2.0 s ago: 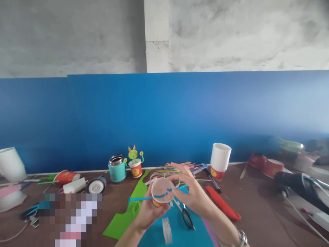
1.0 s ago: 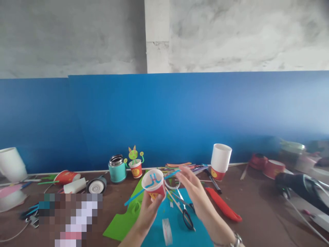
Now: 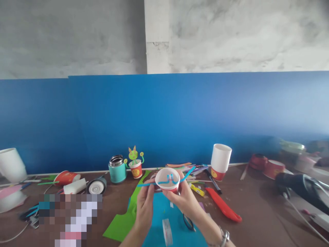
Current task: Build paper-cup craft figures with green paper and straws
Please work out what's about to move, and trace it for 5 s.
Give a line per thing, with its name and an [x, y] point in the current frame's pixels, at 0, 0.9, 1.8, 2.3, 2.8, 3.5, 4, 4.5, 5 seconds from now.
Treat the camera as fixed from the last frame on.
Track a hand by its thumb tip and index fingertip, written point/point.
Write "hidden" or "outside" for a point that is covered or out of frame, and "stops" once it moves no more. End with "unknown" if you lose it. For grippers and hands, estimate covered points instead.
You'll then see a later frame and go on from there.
red paper cup with blue straws: [168, 182] [163, 194] [166, 201] [163, 193] [162, 194] [163, 196] [167, 200] [172, 200] [169, 194]
left hand: [153, 184]/[156, 177] [150, 179]/[155, 179] [164, 182]/[164, 186] [161, 185]/[165, 178] [158, 183]/[161, 182] [160, 188]/[163, 186] [166, 195]/[167, 186] [179, 211]/[174, 185] [158, 183]/[160, 177]
right hand: [164, 189]/[166, 174] [159, 205]/[156, 189] [159, 208]/[156, 196] [169, 193]/[165, 183] [175, 182]/[173, 185] [177, 180]/[178, 185] [175, 180]/[174, 178] [173, 181]/[176, 187] [172, 184]/[167, 181]

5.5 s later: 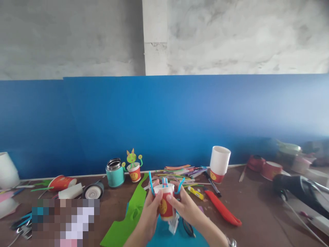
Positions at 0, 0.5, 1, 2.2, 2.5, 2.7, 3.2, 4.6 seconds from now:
red paper cup with blue straws: [165, 202] [162, 198] [164, 203] [169, 208] [159, 199] [160, 200] [160, 197] [161, 200]
left hand: [160, 190]/[157, 179] [158, 186]/[154, 177] [161, 191]/[157, 178] [179, 218]/[162, 181] [165, 194]/[151, 177] [166, 195]/[152, 178] [162, 193]/[154, 178] [163, 190]/[161, 178]
right hand: [169, 194]/[165, 184] [177, 183]/[174, 187] [177, 183]/[176, 189] [169, 191]/[172, 198] [171, 189]/[172, 188] [169, 194]/[173, 197] [165, 202]/[166, 184] [164, 199]/[161, 196]

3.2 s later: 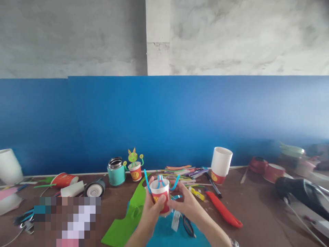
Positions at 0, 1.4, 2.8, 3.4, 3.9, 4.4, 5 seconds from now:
red paper cup with blue straws: [161, 196] [161, 200] [161, 199] [143, 194] stops
large green paper sheet: [125, 221] [125, 221] [125, 221] [125, 221] [135, 214] [123, 224] [100, 244]
clear tape roll: [176, 220] [176, 220] [176, 220] [176, 220] [176, 220] [175, 218] [177, 213]
left hand: [163, 193]/[156, 178] [164, 190]/[162, 178] [162, 191]/[154, 175] [147, 186]/[138, 180] [136, 224]/[128, 193] unknown
right hand: [167, 202]/[167, 184] [165, 199]/[163, 195] [162, 204]/[162, 196] [188, 206]/[183, 206] [194, 218]/[186, 207] [176, 215]/[174, 207] [181, 205]/[177, 205]

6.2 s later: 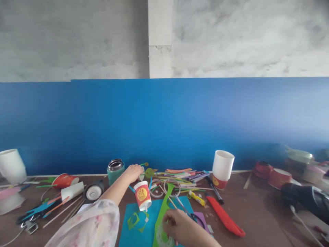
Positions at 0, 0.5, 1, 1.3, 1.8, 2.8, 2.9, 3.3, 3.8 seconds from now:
large green paper sheet: [162, 226] [162, 226] [162, 226] [162, 226] outside outside outside outside outside
clear tape roll: [165, 236] [164, 237] [165, 230] [166, 234] [163, 228] [160, 232] [159, 229] [163, 221] outside
paper cup figure with green cat head: [140, 174] [134, 173] [136, 173] [135, 175] [135, 175] [134, 175] [134, 174] [137, 174] [137, 174]
left hand: [144, 175]/[143, 171] [135, 172]/[133, 171] [137, 169]/[137, 165] [152, 236]/[153, 235] [151, 243]/[156, 239] [132, 172]/[131, 168] [132, 172]/[131, 166] outside/[147, 243] [147, 238]/[152, 239]
right hand: [169, 228]/[165, 231] [168, 227]/[165, 231] [169, 225]/[166, 222] [168, 224]/[166, 227] [166, 225]/[165, 223] [162, 234]/[166, 229] [161, 232]/[166, 228] [165, 236]/[170, 225] outside/[157, 245]

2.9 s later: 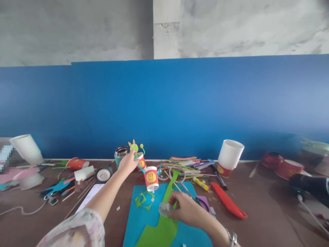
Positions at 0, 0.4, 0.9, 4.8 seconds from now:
large green paper sheet: [164, 225] [164, 227] [163, 224] [163, 214]
clear tape roll: [165, 209] [168, 202] [166, 231] hidden
left hand: [138, 159]/[137, 154] [147, 244]/[154, 220] [153, 216]/[158, 216] unknown
right hand: [166, 212]/[171, 209] [170, 215]/[175, 206] outside/[163, 222] [175, 177]/[172, 180]

